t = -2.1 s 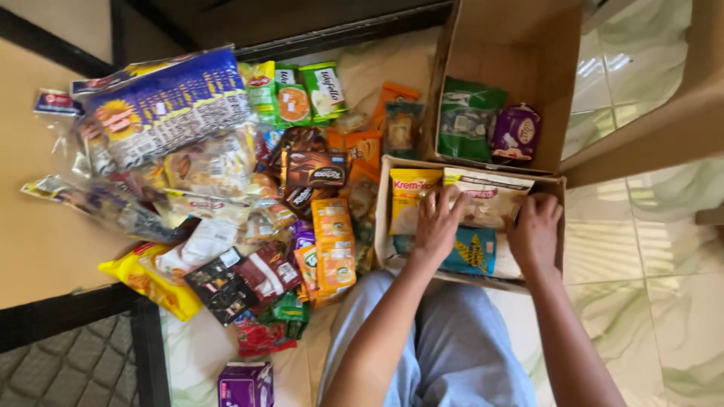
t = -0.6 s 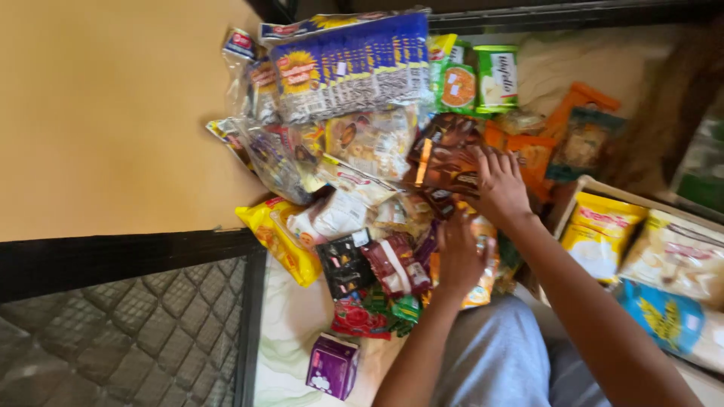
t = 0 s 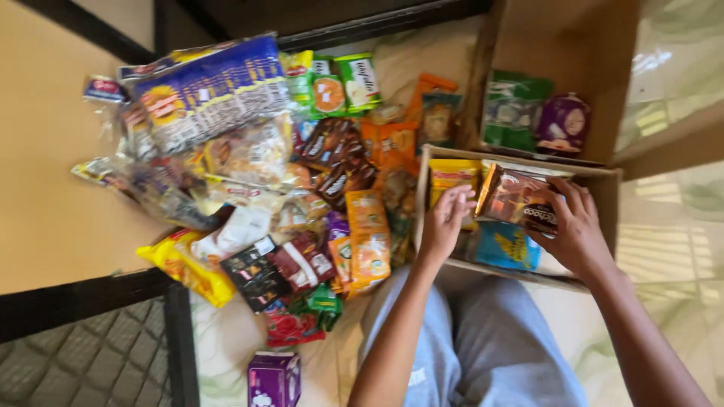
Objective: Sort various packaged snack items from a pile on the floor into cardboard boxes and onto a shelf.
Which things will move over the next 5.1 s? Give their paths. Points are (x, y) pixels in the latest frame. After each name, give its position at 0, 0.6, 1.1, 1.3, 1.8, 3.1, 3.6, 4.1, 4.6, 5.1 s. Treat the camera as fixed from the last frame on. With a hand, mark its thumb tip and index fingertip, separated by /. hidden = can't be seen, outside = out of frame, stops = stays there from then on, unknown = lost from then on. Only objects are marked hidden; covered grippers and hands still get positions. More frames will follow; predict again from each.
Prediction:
brown Richoco wafer pack: (523, 198) (594, 197) (593, 195) (570, 201) (516, 228) (476, 246) (476, 246) hidden hidden hidden
brown Richoco wafer pack: (326, 138) (326, 138) (326, 138) (326, 138) (326, 138) (323, 155) (461, 198) (473, 233) stops
brown Richoco wafer pack: hidden hidden hidden hidden hidden hidden (335, 148) (335, 148) (335, 148) (345, 176)
left hand: (462, 197)/(467, 185) (513, 223)/(523, 194) (538, 237)/(533, 206) (508, 208)/(496, 181) (466, 190)/(471, 175) (374, 220)/(357, 201) (428, 195)/(431, 180) (431, 225)/(428, 192) (383, 227)/(359, 206) (383, 227)/(353, 200)
right hand: (525, 231)/(537, 189) (603, 217)/(603, 178) (597, 207)/(591, 173) (575, 232)/(585, 179) (518, 256)/(531, 218) (341, 168)/(328, 156) (496, 212)/(514, 183) (495, 241)/(506, 211) (355, 186)/(343, 162) (354, 192)/(348, 181)

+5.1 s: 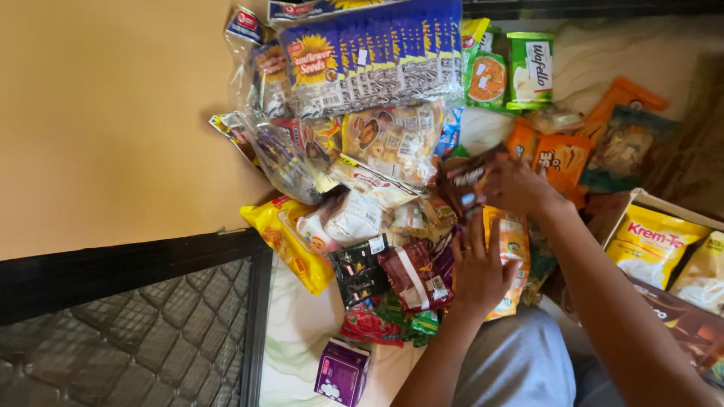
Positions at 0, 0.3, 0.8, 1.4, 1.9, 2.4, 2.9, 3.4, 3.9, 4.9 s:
brown Richoco wafer pack: (475, 177) (476, 183) (481, 184) outside outside (718, 260) (707, 246) stops
brown Richoco wafer pack: (468, 200) (468, 200) (480, 202) (670, 267) (701, 264) (676, 274) hidden hidden hidden hidden
orange Cal Cheese wafer pack: hidden hidden hidden hidden hidden hidden hidden hidden (567, 147) (646, 278)
orange Cheese Choco wafer pack: (563, 161) (563, 161) (563, 161) (563, 161) (563, 161) (563, 161) (564, 160) (536, 159) (500, 149) (590, 216)
orange Cal Cheese wafer pack: (523, 140) (523, 140) (523, 140) (523, 140) (523, 140) (523, 140) (520, 154) (519, 132) (470, 123) (566, 224)
left hand: (522, 260)/(494, 217) (523, 270)/(489, 217) (529, 271)/(491, 218) (662, 272)/(632, 234) (660, 246)/(662, 217) (611, 272)/(636, 244) (512, 211)/(517, 175) (531, 152)/(496, 143) (492, 138)/(468, 131) (601, 248)/(602, 223)
right hand: (485, 201)/(478, 184) (491, 174)/(503, 151) (501, 190)/(521, 158) outside outside (689, 264)/outside (573, 181)/(585, 154) (539, 156)/(561, 150) (536, 184)/(548, 162) (704, 403)/outside

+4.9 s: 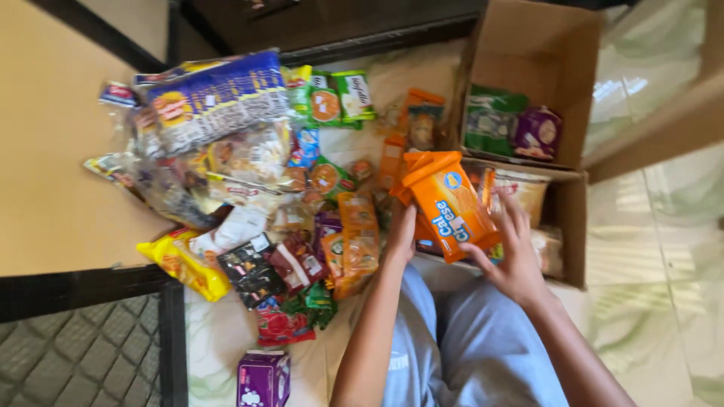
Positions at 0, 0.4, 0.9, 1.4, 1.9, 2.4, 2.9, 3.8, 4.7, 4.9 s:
orange Cal Cheese wafer pack: (450, 208) (533, 202) (523, 201) hidden hidden hidden hidden hidden hidden hidden
orange Cheese Choco wafer pack: (414, 181) (464, 206) (436, 207) (513, 193) (524, 193) hidden hidden hidden hidden hidden
orange Cal Cheese wafer pack: (405, 192) (451, 174) (412, 193) (452, 189) (436, 199) (522, 196) (533, 193) hidden (534, 194) (534, 194)
orange Cheese Choco wafer pack: (421, 103) (421, 103) (421, 103) (421, 103) (421, 103) (421, 103) (421, 103) (418, 113) (396, 148) (405, 135)
left hand: (417, 196)/(417, 181) (452, 195)/(442, 185) (418, 198)/(415, 193) (460, 196)/(443, 189) (435, 199)/(424, 198) (509, 199)/(503, 171) (511, 225)/(509, 205) (397, 177)/(375, 156) (397, 166)/(374, 143) (390, 148)/(368, 125)
right hand: (461, 253)/(471, 219) (534, 224)/(556, 194) (533, 193)/(533, 179) (530, 206)/(539, 182) (541, 199)/(540, 171) (542, 196)/(558, 158) (547, 206)/(560, 187) (412, 128)/(420, 119) (395, 155)/(394, 139) (424, 134)/(422, 124)

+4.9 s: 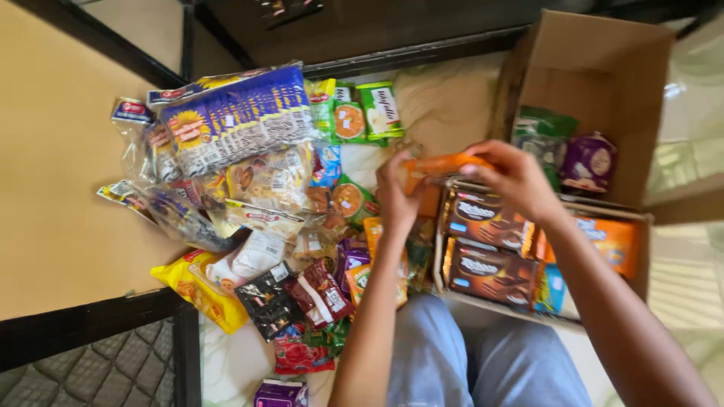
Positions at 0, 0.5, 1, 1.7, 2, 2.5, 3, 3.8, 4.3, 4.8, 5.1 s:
orange Cheese Choco wafer pack: (448, 166) (595, 248) (582, 237) stops
orange Cheese Choco wafer pack: (428, 199) (428, 199) (428, 199) (419, 182) (418, 147) (627, 277) (601, 298) (541, 289) (541, 289) hidden hidden
teal and clear snack packet: (459, 151) (459, 151) (459, 151) (459, 151) hidden hidden hidden (431, 186) (459, 188) (575, 284) (572, 284)
left hand: (429, 178)/(407, 154) (550, 270)/(560, 249) (413, 202)/(417, 189) (422, 189)/(406, 178) (416, 171)/(406, 160) (554, 285)/(561, 262) (534, 297)/(542, 286) (413, 220)/(408, 196) (424, 203)/(401, 177) (567, 302)/(555, 275) (551, 302)/(545, 278)
right hand: (473, 171)/(471, 159) (641, 258)/(675, 233) (523, 225)/(514, 205) (442, 165)/(427, 157) (467, 153)/(456, 153) (642, 292)/(648, 264) (602, 318)/(632, 275) (428, 187)/(431, 171) (478, 174)/(474, 167) (613, 300)/(631, 283) (595, 311)/(602, 287)

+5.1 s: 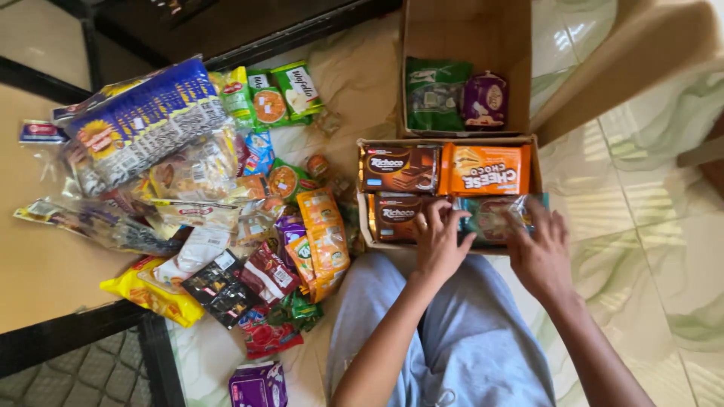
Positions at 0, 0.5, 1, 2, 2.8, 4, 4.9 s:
teal and clear snack packet: (500, 219) (519, 218) stops
strip of orange Tang sachets: (322, 237) (322, 237) (335, 244) (342, 239) (325, 275) (329, 245) (290, 222)
left hand: (474, 236)/(464, 214) (352, 182)/(339, 167) (326, 215)/(287, 186) (333, 250)/(310, 224) (301, 262)/(292, 252) (311, 245)/(252, 211) (229, 260)/(213, 209)
right hand: (509, 234)/(510, 211) (379, 160)/(367, 146) (330, 205)/(333, 193) (389, 197)/(385, 196) (349, 242)/(341, 225) (367, 280)/(357, 256) (349, 265)/(353, 259)

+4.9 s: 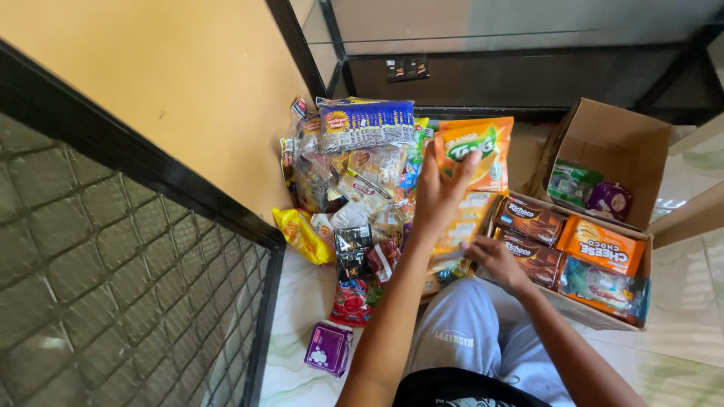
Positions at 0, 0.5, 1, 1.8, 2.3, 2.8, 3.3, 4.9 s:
strip of orange Tang sachets: (471, 181) (465, 211) (472, 184) (460, 173) (454, 183) (457, 204) (512, 201) hidden
left hand: (476, 160)/(460, 142) (468, 186)/(466, 172) (472, 167)/(466, 151) (454, 163)/(443, 146) (447, 175)/(441, 159) (452, 198)/(445, 180) (513, 207)/(481, 173) (482, 176)/(484, 156)
right hand: (463, 250)/(462, 252) (490, 216)/(481, 211) (472, 229)/(470, 232) (473, 228)/(469, 226) (491, 224)/(478, 212) (491, 196)/(487, 191) (522, 206)/(537, 184) unknown

